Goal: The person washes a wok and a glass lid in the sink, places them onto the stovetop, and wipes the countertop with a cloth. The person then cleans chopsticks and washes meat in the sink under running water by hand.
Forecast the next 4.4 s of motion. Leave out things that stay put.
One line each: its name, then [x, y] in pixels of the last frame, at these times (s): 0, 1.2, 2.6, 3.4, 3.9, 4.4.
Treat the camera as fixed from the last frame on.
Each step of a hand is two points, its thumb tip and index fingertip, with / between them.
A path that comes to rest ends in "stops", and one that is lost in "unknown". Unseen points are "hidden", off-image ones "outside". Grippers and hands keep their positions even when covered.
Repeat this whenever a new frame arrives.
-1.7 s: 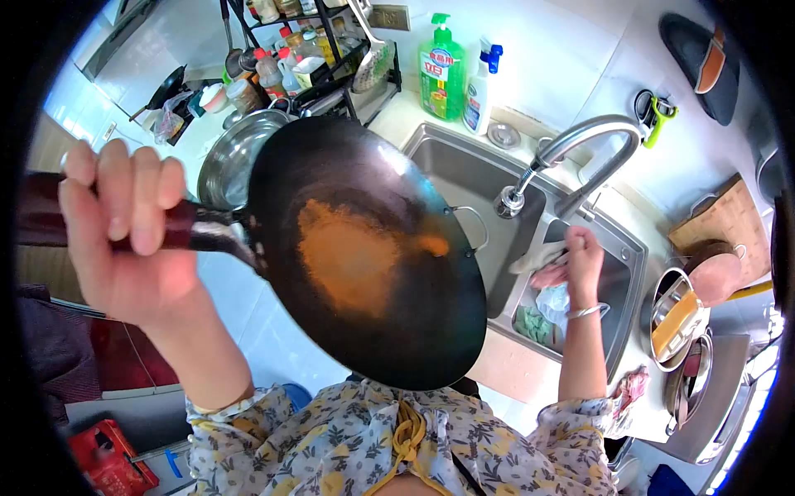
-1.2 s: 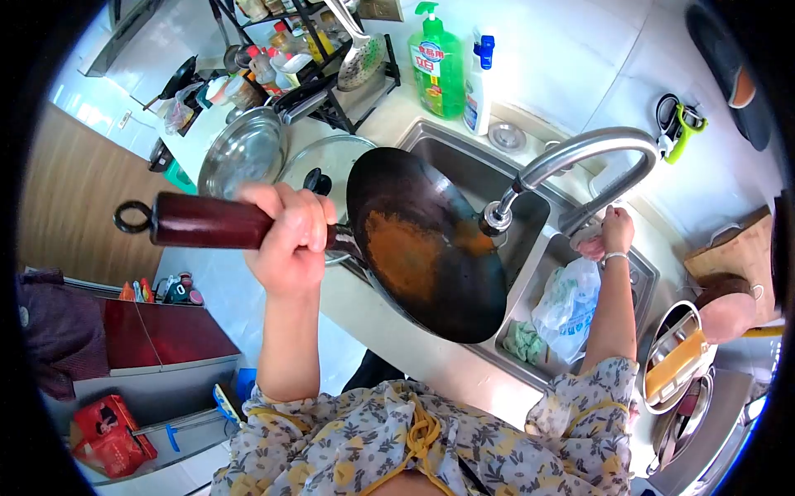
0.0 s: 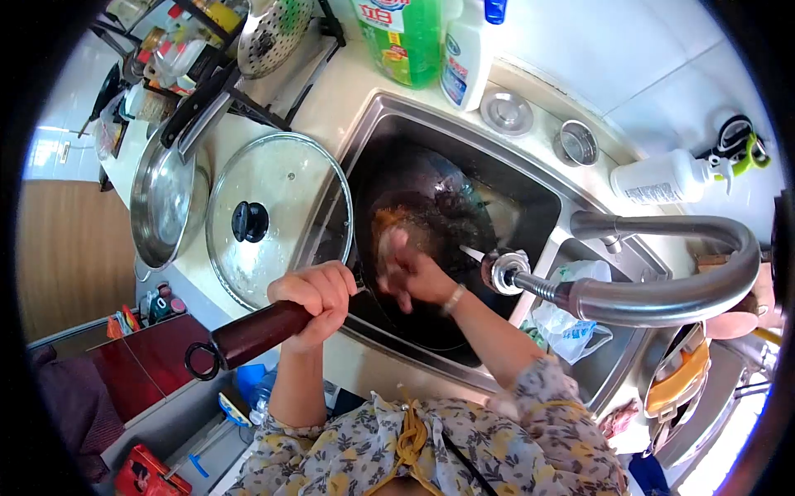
black wok with dark red handle: [425, 242] [390, 235] [407, 263] [403, 274] [384, 272] [401, 285]
pink dishcloth: [395, 270] hidden [450, 280] [528, 290] [618, 269] [602, 282]
left hand: [345, 312]/[316, 312] [311, 284]/[304, 275] [312, 297]/[307, 285] [313, 320]/[303, 272] [253, 279]/[224, 246] [241, 302]/[264, 309]
right hand: [397, 274]/[393, 261] [396, 220]/[381, 209] [451, 296]/[440, 286] [536, 257]/[535, 262] [638, 235]/[630, 235] [624, 263]/[618, 257]

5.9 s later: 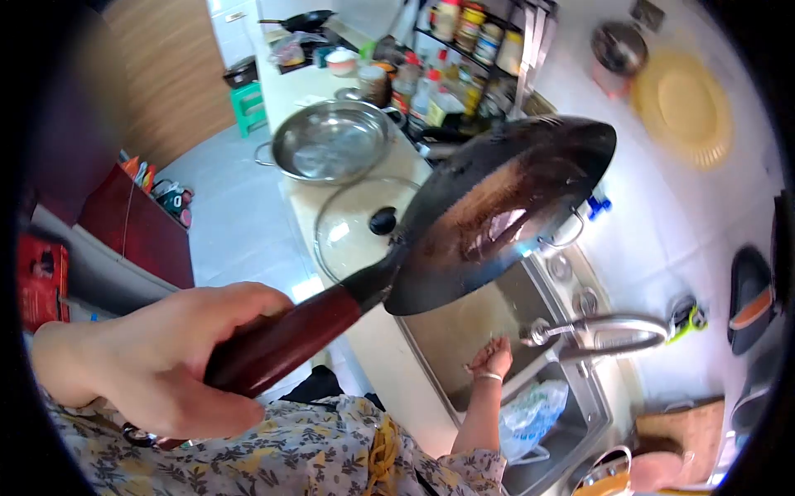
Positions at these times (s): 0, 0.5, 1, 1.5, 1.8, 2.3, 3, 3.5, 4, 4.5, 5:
black wok with dark red handle: [499, 213] [284, 102] [200, 78] [171, 94] [180, 78] [208, 41] [283, 6] [303, 12] [306, 19] stops
pink dishcloth: [482, 360] [471, 356] [377, 225] [298, 113] [270, 73] [279, 46] hidden hidden hidden hidden hidden
left hand: [263, 434]/[288, 345] [94, 230]/[133, 213] [113, 146]/[135, 139] [139, 129]/[147, 126] [147, 103]/[156, 101] [173, 60]/[182, 59] [240, 14]/[246, 14] [252, 16]/[259, 17] [256, 17]/[262, 20] [237, 1]/outside outside
right hand: [506, 337]/[498, 344] [491, 336]/[489, 341] [517, 329]/[509, 330] [434, 132]/[432, 141] [273, 67]/[275, 67] [275, 41]/[288, 40] [274, 53]/[283, 52] [276, 52]/[283, 50] stops

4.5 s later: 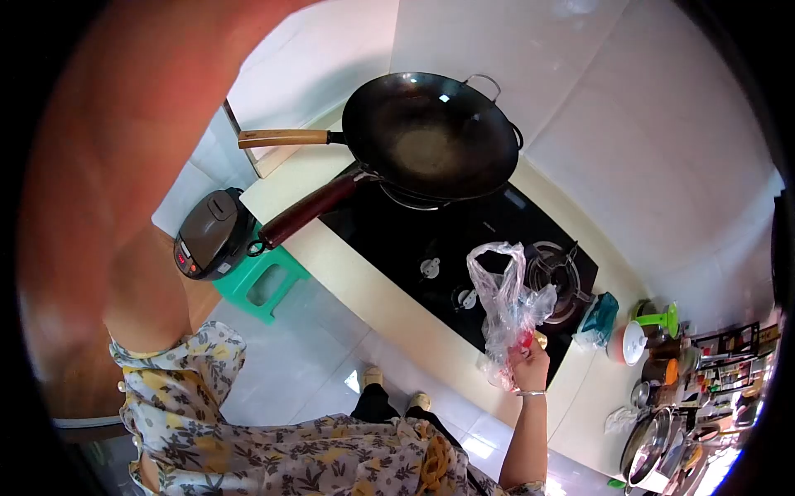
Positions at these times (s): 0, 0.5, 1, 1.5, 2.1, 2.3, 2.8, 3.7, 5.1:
pink dishcloth: hidden hidden [563, 378] [614, 407] [633, 399] [607, 395] [612, 416] [645, 445] [643, 474]
clear plastic bag with red food packet: [513, 320] [520, 313] [516, 316] [483, 326] [502, 312] [495, 316] stops
crumpled white tissue: [620, 419] [620, 419] [620, 419] [620, 419] [620, 419] [620, 419] [620, 419] [606, 412] [645, 454]
left hand: [277, 341]/outside [262, 154]/outside [511, 394]/[527, 340] [512, 363]/[508, 340] [488, 357]/[475, 351] [464, 346]/[438, 325] [568, 386]/[581, 365] [594, 428]/[601, 422] [644, 460]/[643, 446]
right hand: [514, 350]/[520, 335] [523, 347]/[528, 335] [531, 373]/[536, 362] [614, 395]/[611, 387] [634, 396]/[637, 389] [623, 393]/[626, 385] [581, 424]/[592, 411] [623, 444]/[632, 434] [613, 479]/[618, 472]

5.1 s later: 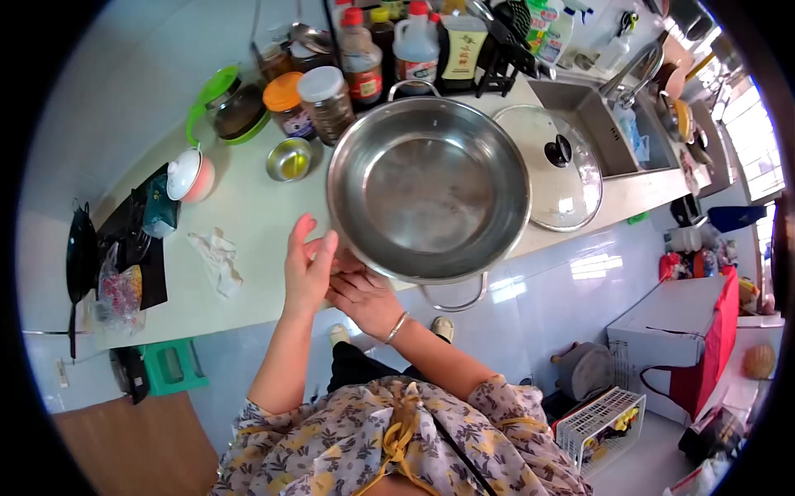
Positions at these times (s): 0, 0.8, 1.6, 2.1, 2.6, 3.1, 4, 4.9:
pink dishcloth: [348, 267] [607, 201] [675, 179] [636, 169] [645, 165] stops
white plastic bag with green and blue print: [630, 128] [630, 128] [630, 128] [630, 128] [626, 133] [655, 100] [651, 81] [639, 79]
pair of wooden chopsticks: hidden hidden hidden hidden hidden [655, 129] [655, 129] [629, 137]
left hand: [329, 237]/[310, 217] [346, 167]/[314, 143] [647, 222]/[636, 197] [642, 165]/[634, 149] [655, 174]/[651, 158] [664, 151]/[658, 133] [659, 157]/[655, 141] [658, 163]/[654, 151]
right hand: [348, 305]/[333, 291] [613, 199]/[616, 187] [677, 173]/[678, 166] [639, 179]/[635, 164] [629, 130]/[626, 119] [662, 93]/[658, 96] [656, 72]/[654, 70] [621, 141]/[618, 136]

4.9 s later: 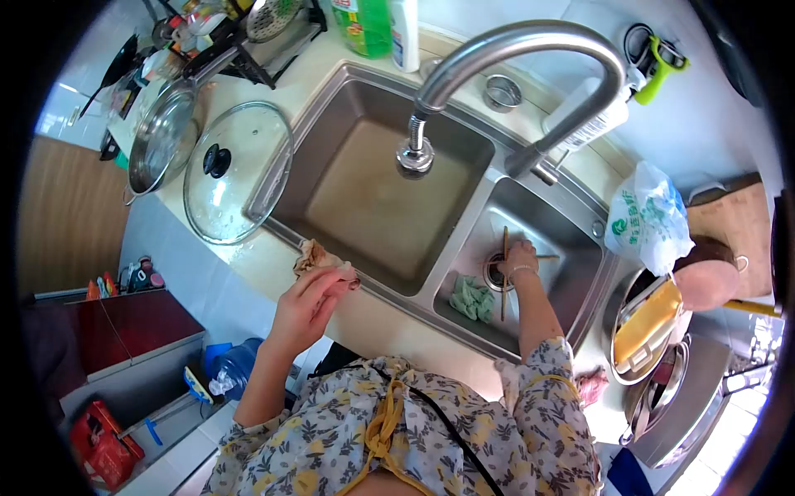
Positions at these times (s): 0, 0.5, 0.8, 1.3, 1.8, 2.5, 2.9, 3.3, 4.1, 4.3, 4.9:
pair of wooden chopsticks: [506, 263] [523, 267] [430, 265] [331, 207] [370, 206] [339, 186] [356, 166] [381, 190] [392, 206] [402, 222] [314, 185]
green dishcloth: [472, 299] [472, 299] [472, 299] [472, 299] [472, 299] [396, 221] [395, 222] [402, 177] [403, 194] [463, 172] [497, 263]
left hand: [335, 298]/[342, 275] [387, 303]/[394, 269] [392, 301]/[399, 285] [311, 248]/[320, 236] [340, 240]/[347, 233] [323, 226]/[327, 219] [347, 196]/[349, 198] [381, 215]/[375, 215] [392, 224]/[389, 222] [371, 254]/[365, 254] [294, 225]/[307, 230]
right hand: [504, 260]/[510, 252] [552, 241]/[543, 239] [463, 236]/[456, 231] [558, 153]/[563, 159] [493, 246]/[495, 244] [407, 215]/[406, 202] [390, 218]/[390, 213] [409, 158]/[409, 158] [420, 169]/[422, 167] [463, 161]/[467, 161] [407, 257]/[400, 240]

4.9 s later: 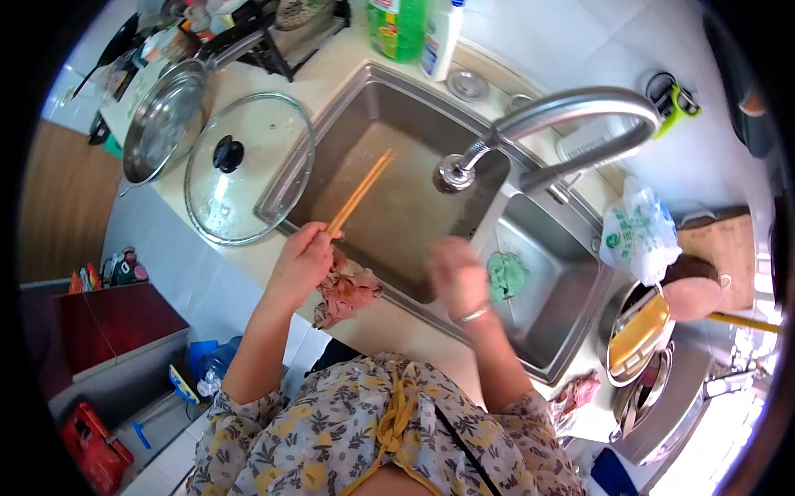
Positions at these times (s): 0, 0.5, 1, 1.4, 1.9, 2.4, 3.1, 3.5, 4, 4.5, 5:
pink dishcloth: [347, 289] [358, 269] [403, 208] [400, 201] [443, 177] [415, 193] [411, 202] [341, 114] outside outside [379, 18]
pair of wooden chopsticks: [359, 195] [347, 197] [360, 195] [386, 174] [413, 215] [407, 206] [342, 171] [308, 4] outside outside outside
left hand: [328, 233]/[340, 238] [318, 239]/[325, 239] [328, 235]/[335, 237] [372, 198]/[371, 197] [387, 250]/[384, 247] [396, 237]/[389, 229] [325, 225]/[323, 229] [286, 76]/[283, 80] outside outside [331, 24]/[322, 31]
right hand: [437, 269]/[431, 252] [374, 279]/[371, 265] [389, 225]/[393, 214] [412, 197]/[402, 192] [452, 161]/[450, 161] [427, 166]/[423, 172] [435, 159]/[419, 184] [366, 87]/[365, 76] outside outside [443, 22]/[411, 3]

